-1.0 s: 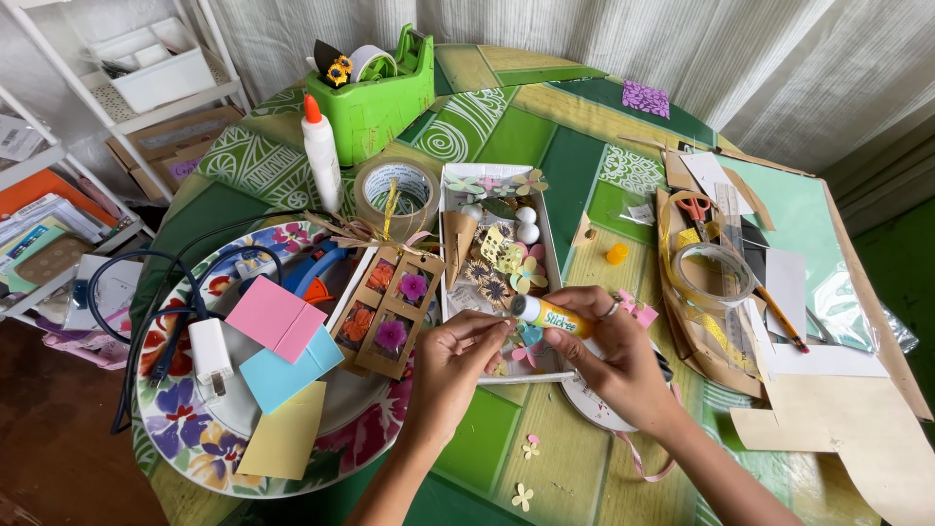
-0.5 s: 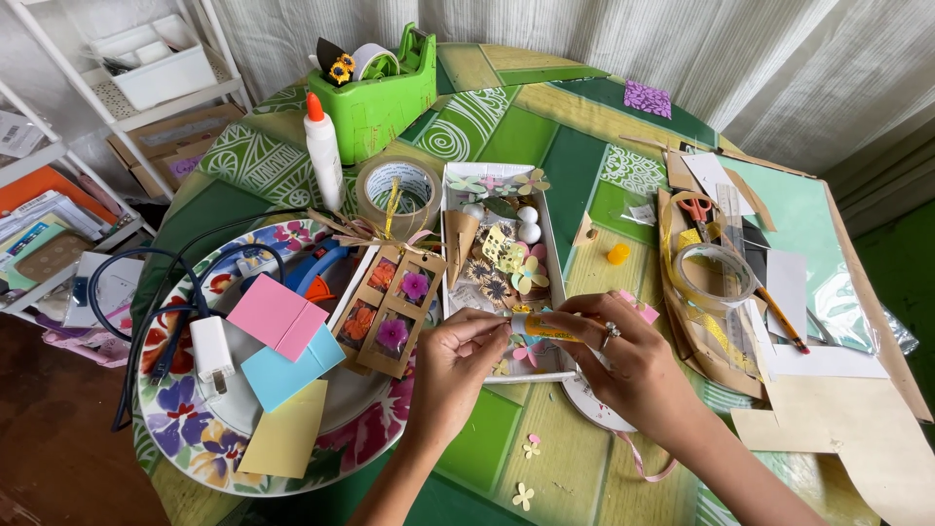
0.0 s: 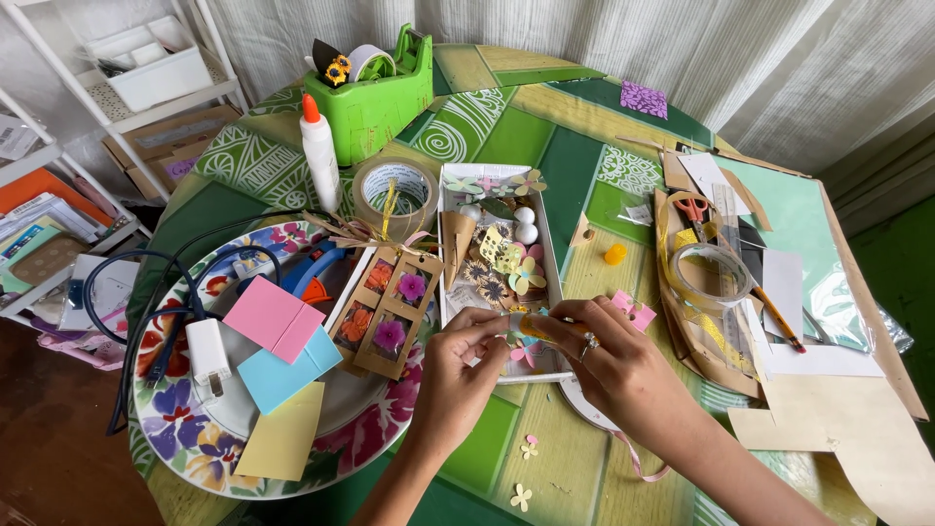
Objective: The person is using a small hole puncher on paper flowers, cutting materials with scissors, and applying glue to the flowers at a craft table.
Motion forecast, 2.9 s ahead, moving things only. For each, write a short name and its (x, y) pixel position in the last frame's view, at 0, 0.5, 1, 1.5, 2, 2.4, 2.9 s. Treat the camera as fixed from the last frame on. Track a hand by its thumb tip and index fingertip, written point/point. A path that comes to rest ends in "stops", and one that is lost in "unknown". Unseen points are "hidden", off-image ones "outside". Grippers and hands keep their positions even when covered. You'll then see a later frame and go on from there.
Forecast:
yellow glue stick: (549, 329) (557, 335) (555, 331) (565, 334) (637, 284) (624, 264) (610, 263)
tiny paper flower piece: (505, 330) (502, 336) (510, 332) (518, 326) (512, 322) (515, 322) (525, 326)
right hand: (568, 340)/(530, 320) (554, 349)/(538, 310) (556, 346)/(545, 312) (574, 354)/(548, 316) (623, 300)/(639, 275) (616, 282)/(624, 247) (634, 280)/(648, 243)

